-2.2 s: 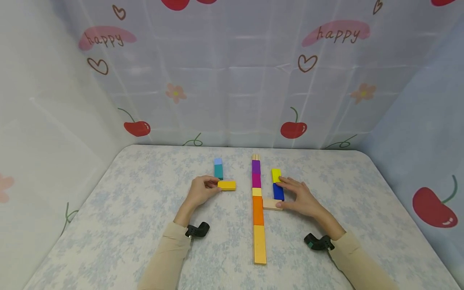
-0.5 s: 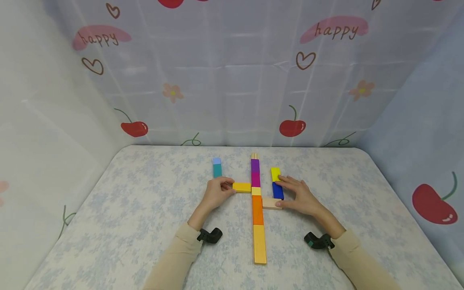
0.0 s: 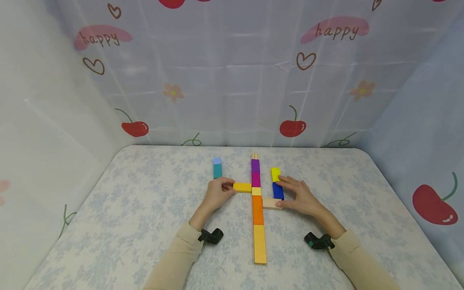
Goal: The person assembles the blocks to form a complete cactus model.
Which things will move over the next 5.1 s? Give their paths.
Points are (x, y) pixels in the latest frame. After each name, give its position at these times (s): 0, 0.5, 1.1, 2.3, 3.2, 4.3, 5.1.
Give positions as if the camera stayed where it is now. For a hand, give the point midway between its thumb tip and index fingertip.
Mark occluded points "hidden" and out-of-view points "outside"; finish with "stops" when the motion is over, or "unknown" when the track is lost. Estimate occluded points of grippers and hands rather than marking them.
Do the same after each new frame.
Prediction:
teal rectangular block: (218, 171) (218, 171) (218, 171) (219, 171) (219, 172) (235, 174) (236, 175)
left hand: (238, 186) (238, 186) (222, 169) (219, 171) (219, 171) (235, 173) (236, 175)

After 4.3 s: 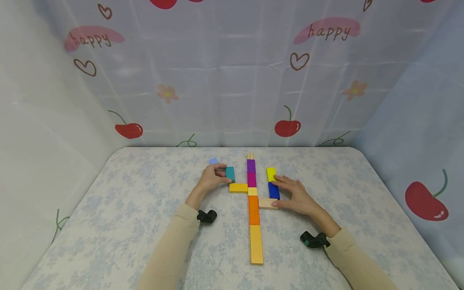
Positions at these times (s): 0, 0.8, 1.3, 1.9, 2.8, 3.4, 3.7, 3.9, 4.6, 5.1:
small light blue block: (213, 161) (213, 161) (213, 161) (213, 161) (214, 162) (214, 161) (217, 160) (221, 160) (229, 162) (232, 164)
left hand: (231, 173) (232, 175) (232, 175) (217, 160) (215, 162) (214, 162) (217, 160) (222, 159) (230, 162) (231, 164)

